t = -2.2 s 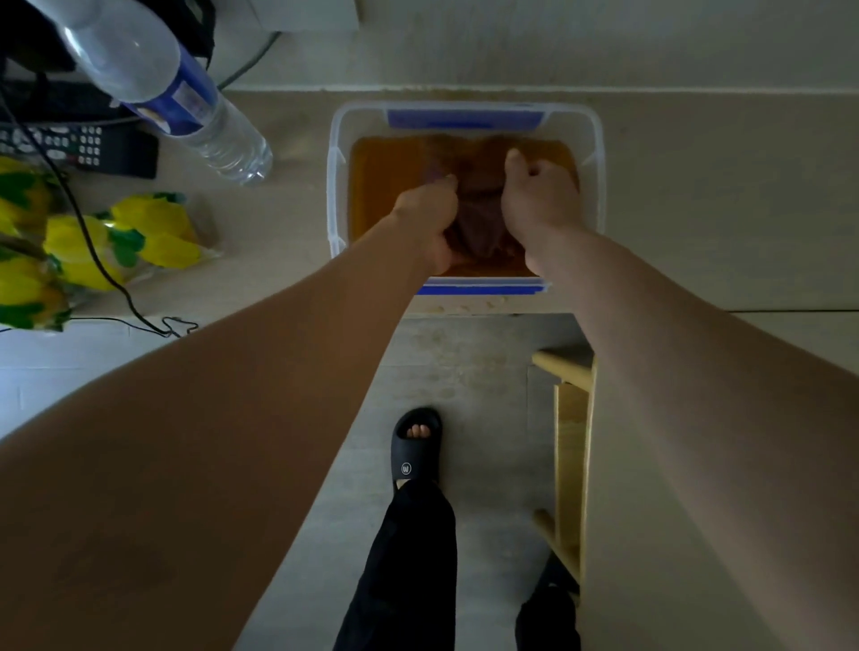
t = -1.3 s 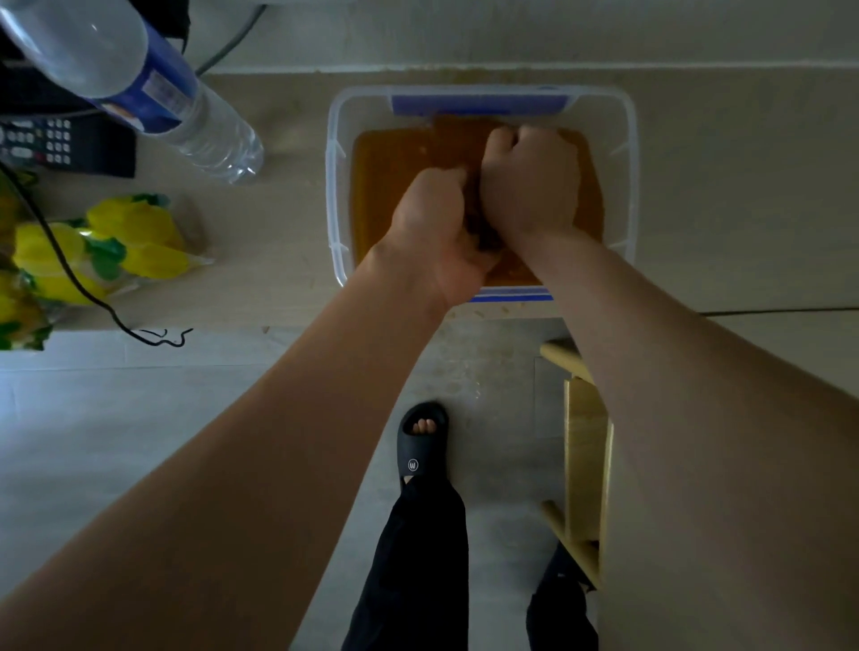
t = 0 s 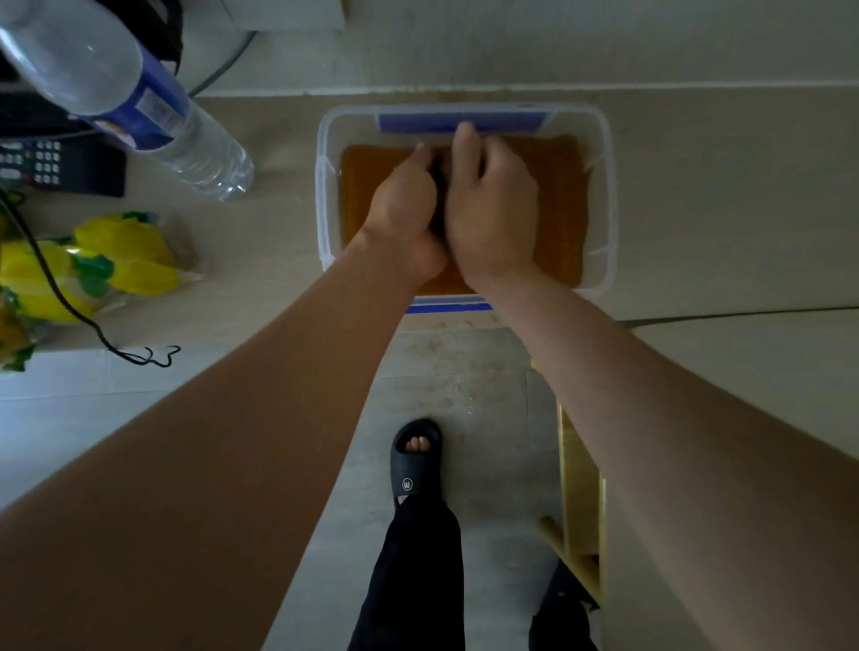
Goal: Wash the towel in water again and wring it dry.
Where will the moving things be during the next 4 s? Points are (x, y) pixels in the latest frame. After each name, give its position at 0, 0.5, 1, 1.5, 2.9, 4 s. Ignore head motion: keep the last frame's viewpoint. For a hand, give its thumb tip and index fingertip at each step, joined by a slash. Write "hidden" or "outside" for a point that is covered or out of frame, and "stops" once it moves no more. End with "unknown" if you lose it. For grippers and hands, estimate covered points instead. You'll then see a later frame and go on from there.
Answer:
small purple towel: (440, 195) (458, 221) (451, 200) (454, 227) (479, 181) (484, 195)
left hand: (425, 155)/(464, 155) (445, 185)/(479, 174) (402, 161)/(436, 165) (420, 210)/(401, 181) (461, 204)/(461, 210) (483, 211)/(481, 175)
right hand: (469, 128)/(447, 174) (491, 143)/(470, 178) (513, 132)/(486, 191) (486, 204)/(500, 183) (510, 151)/(493, 131) (479, 213)/(469, 184)

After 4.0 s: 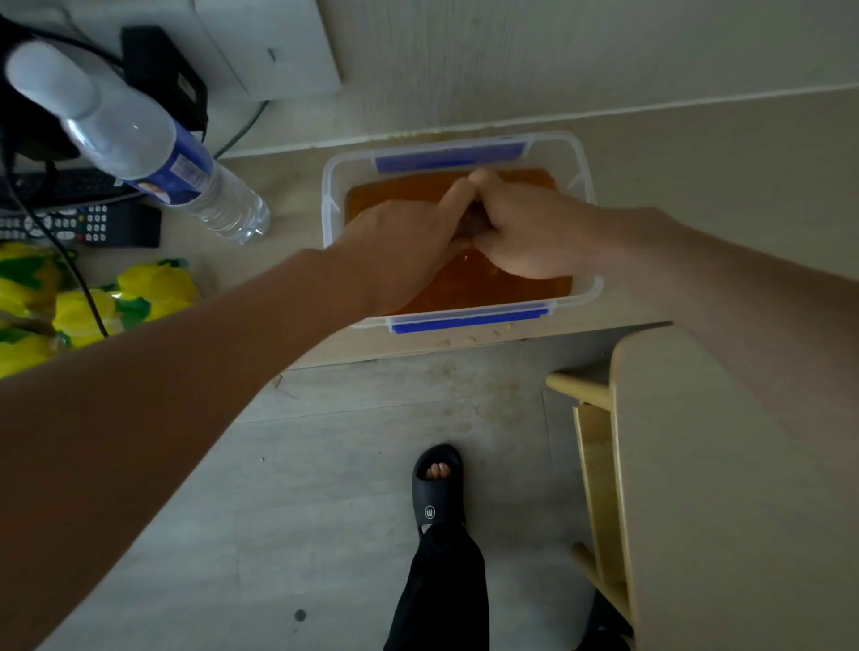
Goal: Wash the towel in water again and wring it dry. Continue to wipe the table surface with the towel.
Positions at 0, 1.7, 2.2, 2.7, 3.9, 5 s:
small purple towel: (474, 219) (484, 204) (484, 210) (489, 229) outside outside
left hand: (473, 233)/(469, 201) (495, 196)/(501, 229) unknown
right hand: (471, 235)/(460, 211) (491, 204)/(493, 175) (461, 216)/(482, 217) (482, 247)/(501, 263) outside outside

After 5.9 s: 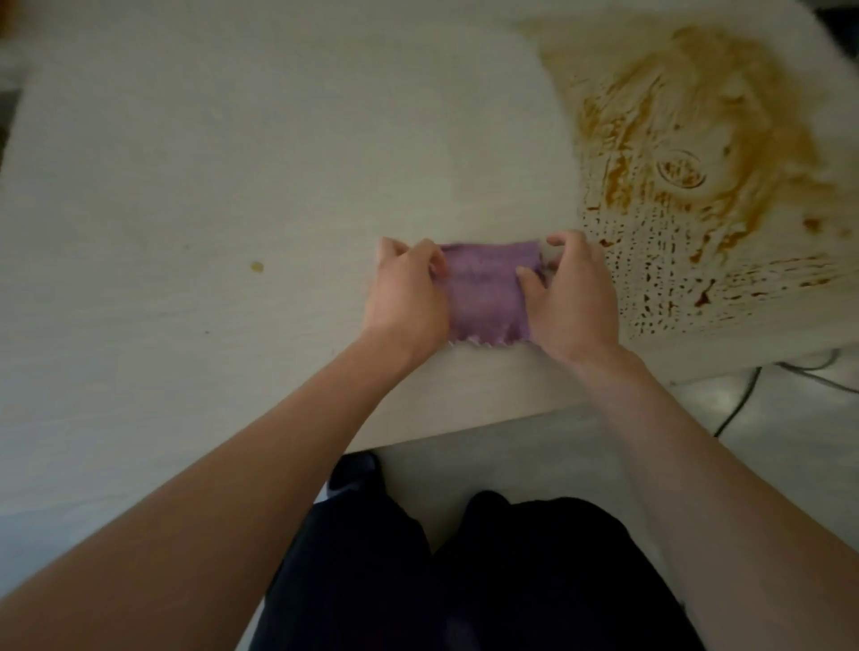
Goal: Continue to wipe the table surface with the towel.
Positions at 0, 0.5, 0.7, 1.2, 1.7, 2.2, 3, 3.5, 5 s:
small purple towel: (486, 291) (502, 338) (499, 335) (453, 345) (451, 318) (575, 322) (580, 317) (605, 251) (661, 227)
left hand: (424, 285)/(445, 271) (466, 349)/(455, 326) (485, 372)/(476, 320) (399, 335)/(391, 303) (393, 349)/(383, 306) (454, 319)/(430, 277) (463, 309)/(429, 270) (464, 310)/(429, 270) (449, 244)/(404, 212)
right hand: (522, 264)/(550, 242) (540, 314)/(571, 297) (528, 318)/(536, 330) (452, 308)/(460, 291) (426, 325)/(461, 275) (531, 327)/(565, 285) (543, 335)/(562, 282) (557, 255)/(590, 216) (609, 229)/(650, 193)

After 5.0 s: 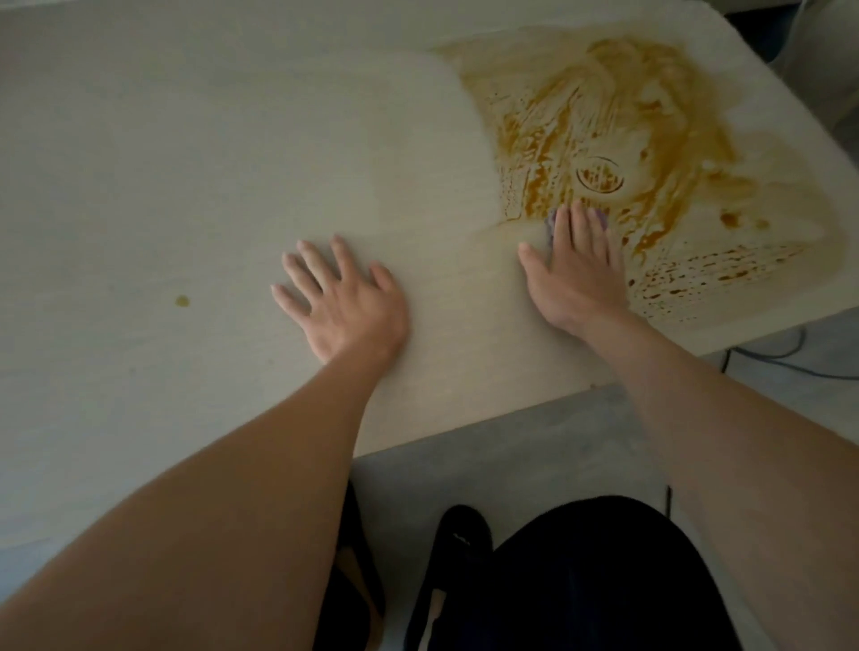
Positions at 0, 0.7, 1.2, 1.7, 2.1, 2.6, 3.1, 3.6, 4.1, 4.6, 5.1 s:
small purple towel: (577, 234) (577, 243) (476, 205) (562, 192) (469, 212) (501, 163) (539, 169) (462, 186) (520, 128) (498, 181) (477, 112)
right hand: (526, 240)/(567, 202) (531, 256)/(565, 213) (432, 219)/(464, 183) (513, 199)/(556, 170) (435, 238)/(457, 196) (456, 165)/(493, 141) (489, 171)/(532, 145) (421, 204)/(452, 168) (472, 127)/(514, 107) (457, 194)/(488, 161) (434, 118)/(470, 98)

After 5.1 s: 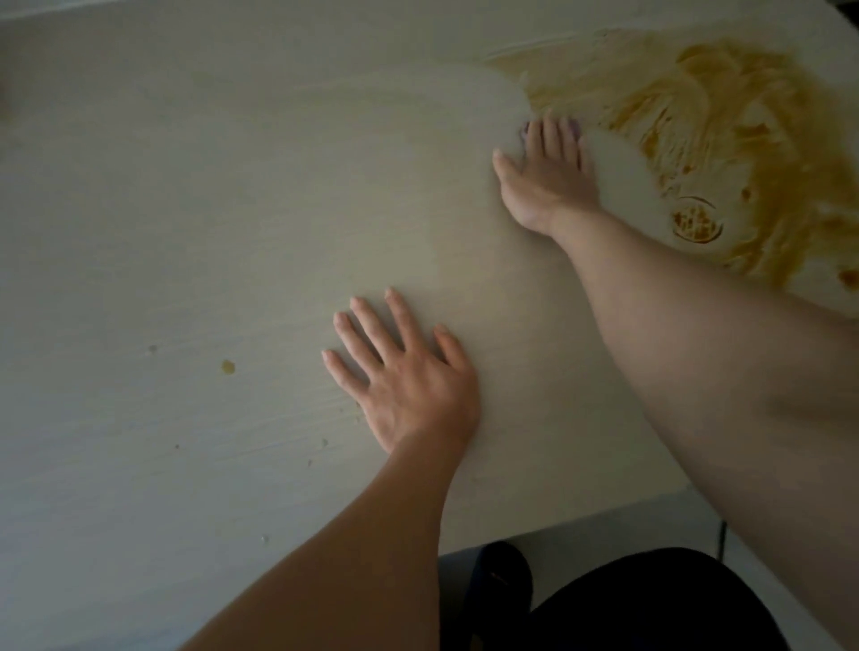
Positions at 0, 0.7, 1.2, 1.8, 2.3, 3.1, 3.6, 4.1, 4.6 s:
small purple towel: (550, 141) (615, 283) (561, 218) (631, 221) (561, 132) (565, 108) (599, 129) (501, 117) (576, 76)
left hand: (435, 331)/(384, 294) (432, 331)/(383, 295) (435, 331)/(383, 294) (402, 219)/(365, 193) (401, 214)/(368, 188) (401, 212)/(368, 182) stops
right hand: (501, 150)/(539, 121) (565, 294)/(602, 247) (512, 230)/(549, 191) (586, 229)/(620, 189) (511, 138)/(547, 108) (516, 114)/(552, 88) (552, 133)/(590, 106) (456, 130)/(489, 95) (525, 74)/(569, 57)

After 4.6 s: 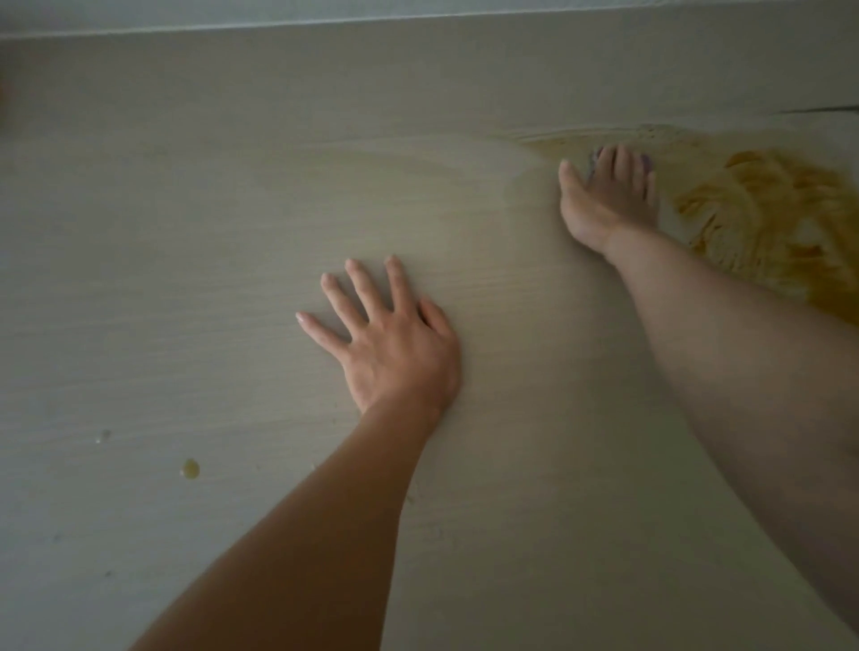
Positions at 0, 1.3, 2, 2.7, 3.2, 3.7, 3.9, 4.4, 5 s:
small purple towel: (620, 170) (502, 191) (509, 220) (570, 440) (599, 514) (615, 555) (629, 556) (645, 560) (731, 566)
left hand: (420, 297)/(385, 257) (421, 297)/(394, 257) (421, 301)/(395, 264) (442, 414)/(433, 349) (466, 486)/(446, 423) stops
right hand: (567, 163)/(613, 148) (473, 203)/(488, 166) (477, 235)/(491, 194) (522, 466)/(550, 394) (589, 537)/(586, 467) (636, 540)/(668, 560) (655, 546)/(661, 511) (628, 595)/(629, 575) (659, 568)/(700, 487)

